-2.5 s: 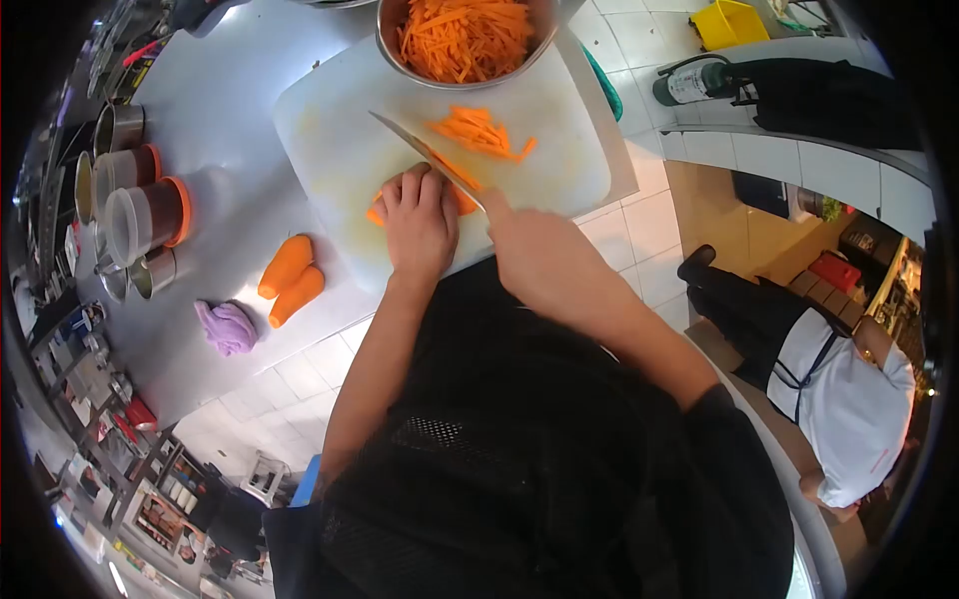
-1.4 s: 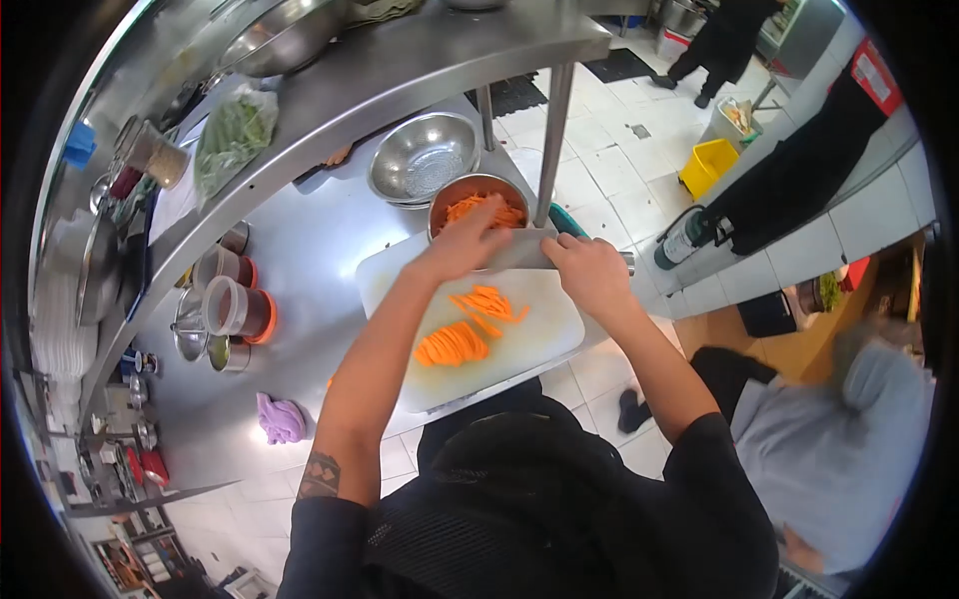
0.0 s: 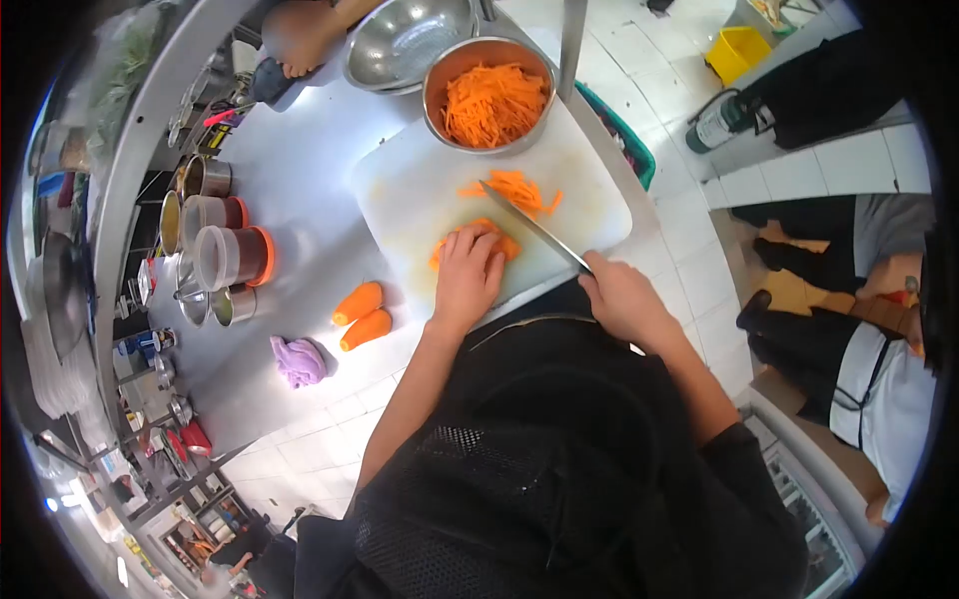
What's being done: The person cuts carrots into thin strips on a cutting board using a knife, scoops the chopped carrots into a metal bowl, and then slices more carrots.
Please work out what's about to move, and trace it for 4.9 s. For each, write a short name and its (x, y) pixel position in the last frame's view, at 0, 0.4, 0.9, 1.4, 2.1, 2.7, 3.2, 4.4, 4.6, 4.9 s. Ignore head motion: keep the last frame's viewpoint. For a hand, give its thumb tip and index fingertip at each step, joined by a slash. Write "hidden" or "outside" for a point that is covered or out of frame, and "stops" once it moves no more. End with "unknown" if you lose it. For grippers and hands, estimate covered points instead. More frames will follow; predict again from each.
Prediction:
large steel knife: (535, 228) (531, 230) (532, 237) (526, 232) (534, 230) (519, 232) (518, 228) stops
left hand: (500, 252)/(497, 234) (512, 254)/(501, 227) (514, 254)/(501, 220) (238, 68)/(210, 72) (355, 174)/(353, 170) (382, 139)/(346, 167) (377, 150)/(371, 140) (297, 64)/(277, 57) (287, 59)/(274, 63) (302, 89)/(288, 83)
right hand: (587, 276)/(593, 268) (583, 278)/(588, 271) (583, 279)/(587, 268) (588, 279)/(589, 271) (584, 277)/(585, 269) (585, 285)/(582, 276) (584, 286)/(581, 272) (573, 284)/(577, 273) stops

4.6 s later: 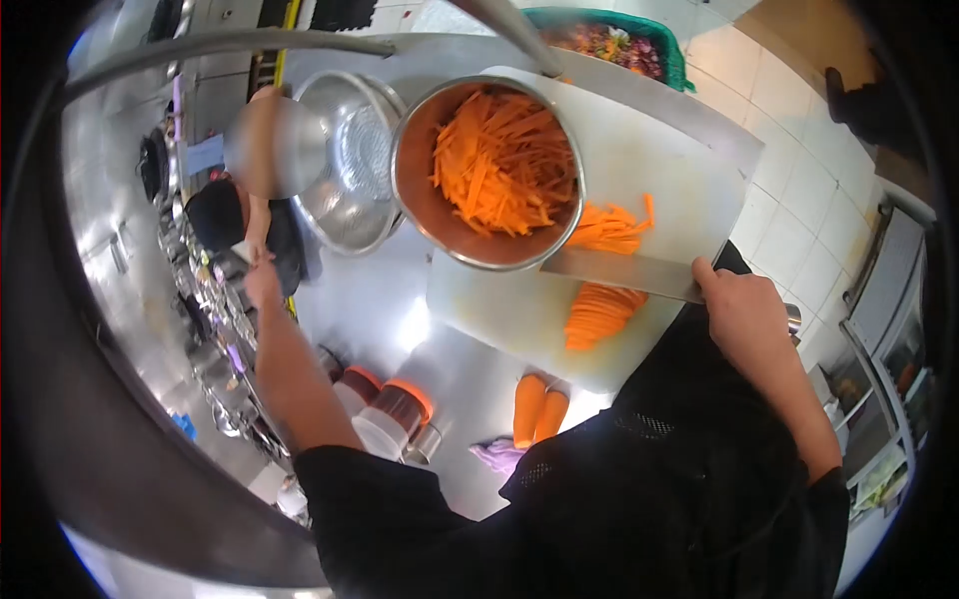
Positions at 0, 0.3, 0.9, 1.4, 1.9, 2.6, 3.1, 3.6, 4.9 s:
large steel knife: (626, 273) (621, 272) (620, 267) (622, 266) (625, 264) (636, 276) (612, 300) (649, 244) (582, 294)
left hand: (272, 247)/(267, 253) (311, 255)/(295, 256) (203, 253)/(205, 265) (190, 232)/(205, 247) (256, 285)/(248, 283) (541, 297)/(527, 284) (541, 275)/(533, 268) (469, 251)/(454, 243) (604, 307)/(596, 304)
right hand: (715, 290)/(712, 278) (711, 289)/(708, 278) (718, 287)/(711, 274) (720, 290)/(713, 274) (701, 287)/(701, 270) (724, 305)/(705, 273) (711, 324)/(686, 284) (724, 325)/(713, 298) (680, 312)/(664, 297)

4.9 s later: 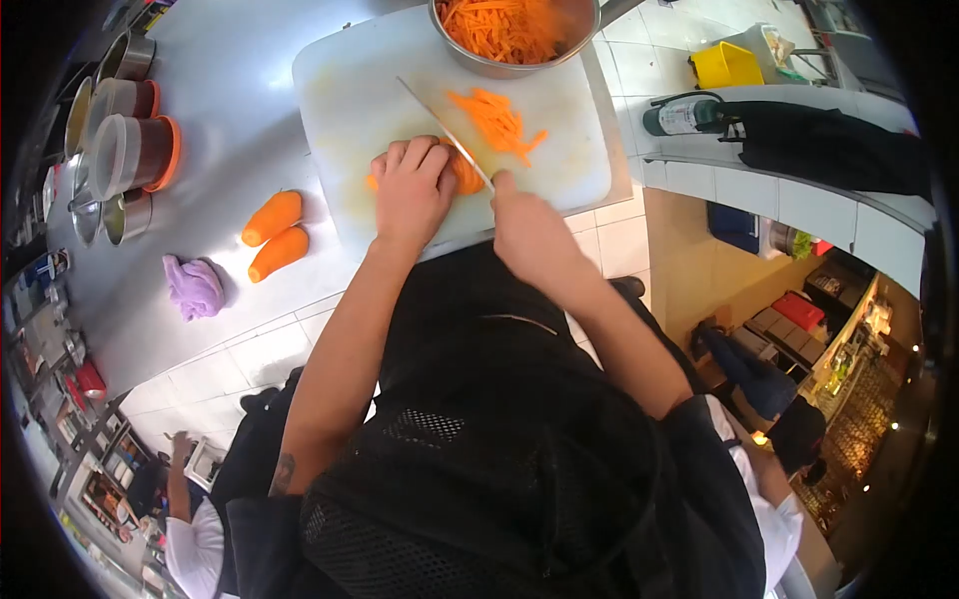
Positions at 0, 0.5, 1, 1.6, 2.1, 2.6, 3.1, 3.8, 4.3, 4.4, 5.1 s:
large steel knife: (448, 135) (443, 139) (438, 125) (449, 122) (428, 132) (428, 132) (436, 154) (428, 155) (405, 125) (419, 150) (425, 138)
left hand: (447, 166)/(449, 153) (447, 162)/(447, 152) (447, 164)/(446, 153) (428, 177)/(441, 157) (429, 175)/(436, 158) (430, 173)/(438, 158) (431, 175)/(436, 163) (428, 174)/(433, 162) stops
right hand: (509, 217)/(507, 194) (503, 208)/(503, 187) (492, 200)/(493, 181) (510, 203)/(507, 181) (493, 215)/(489, 195) (497, 214)/(491, 185) (493, 234)/(493, 217) (491, 222)/(483, 196) (479, 201)/(472, 179) (482, 215)/(475, 192) (477, 199)/(478, 182)

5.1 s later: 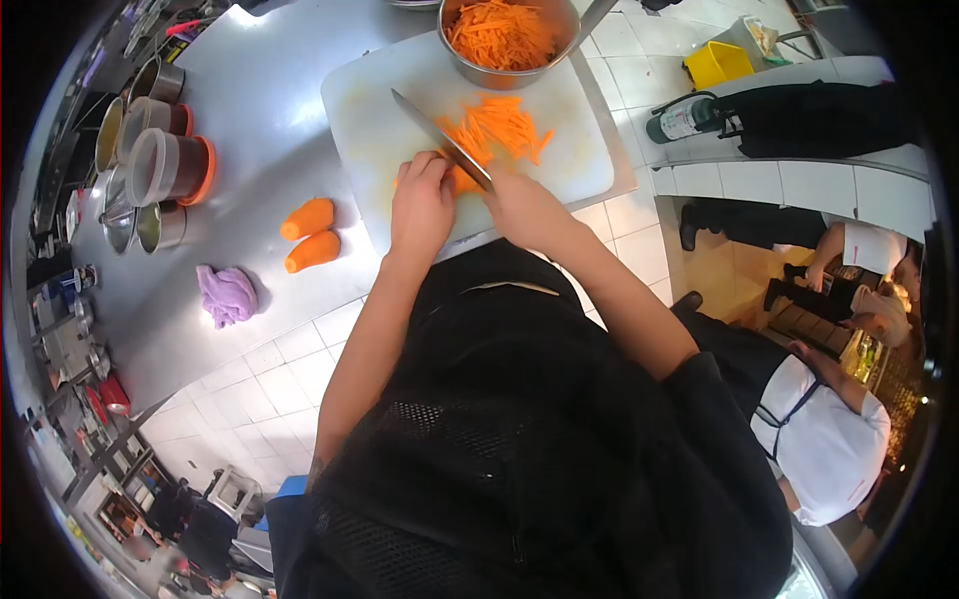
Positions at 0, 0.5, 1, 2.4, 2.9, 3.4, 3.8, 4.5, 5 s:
large steel knife: (445, 141) (449, 159) (438, 158) (417, 145) (416, 140) (402, 138) (416, 148) (423, 145) (420, 161)
stack of carrot slices: (458, 180) (450, 184) (449, 184) (446, 184) (443, 184) stops
left hand: (446, 175)/(450, 161) (435, 184)/(444, 164) (434, 182)/(442, 162) (434, 185)/(436, 166) (422, 186)/(432, 169) (424, 186)/(432, 172) (427, 185)/(431, 174) (409, 186)/(422, 161) (415, 173)/(420, 160)
right hand: (495, 192)/(495, 177) (521, 229)/(509, 206) (500, 212)/(490, 191) (479, 198)/(479, 188) (480, 193)/(476, 176) (476, 192)/(471, 177) (469, 201)/(469, 191) (476, 196)/(482, 190) (490, 225)/(483, 206)

